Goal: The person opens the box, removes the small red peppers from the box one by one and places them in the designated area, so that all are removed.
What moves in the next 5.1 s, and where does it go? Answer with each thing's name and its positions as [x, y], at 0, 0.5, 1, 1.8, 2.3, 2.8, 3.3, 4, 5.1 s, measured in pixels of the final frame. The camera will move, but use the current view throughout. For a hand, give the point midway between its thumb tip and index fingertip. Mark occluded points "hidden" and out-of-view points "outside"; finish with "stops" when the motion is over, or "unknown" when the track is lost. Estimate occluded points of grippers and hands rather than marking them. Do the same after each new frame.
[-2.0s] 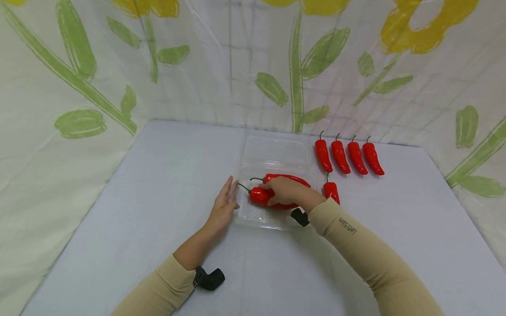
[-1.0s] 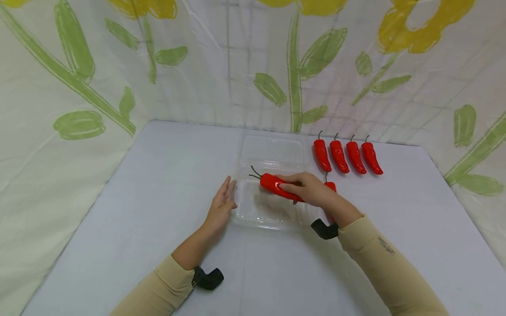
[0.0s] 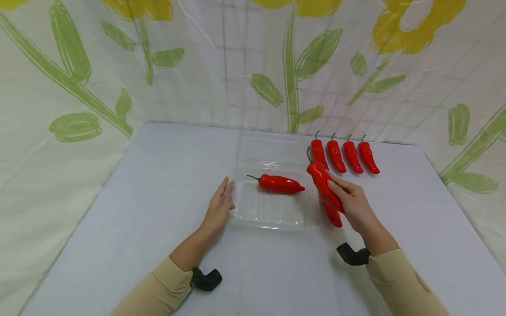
red pepper: [325, 185] [350, 192] [358, 197] [349, 201] [349, 203] [348, 202] [350, 197] stops
right hand: [325, 177] [350, 184] [358, 189] [352, 196] [353, 196] [352, 196] [356, 192] [328, 181] [278, 186]

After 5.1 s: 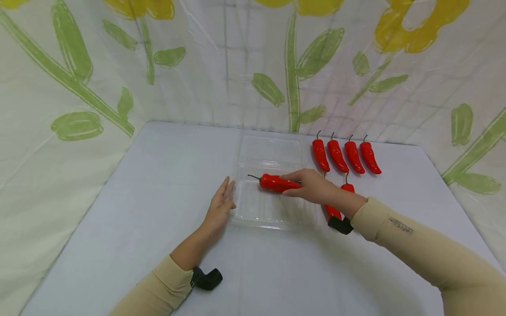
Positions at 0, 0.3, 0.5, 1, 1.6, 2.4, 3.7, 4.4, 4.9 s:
red pepper: [281, 184] [281, 184] [281, 184] [280, 185] [279, 195] [275, 198] [286, 195] [316, 205] [342, 206]
right hand: [278, 186] [272, 190] [271, 190] [272, 188] [272, 196] [261, 198] [277, 191] [311, 200] [339, 199]

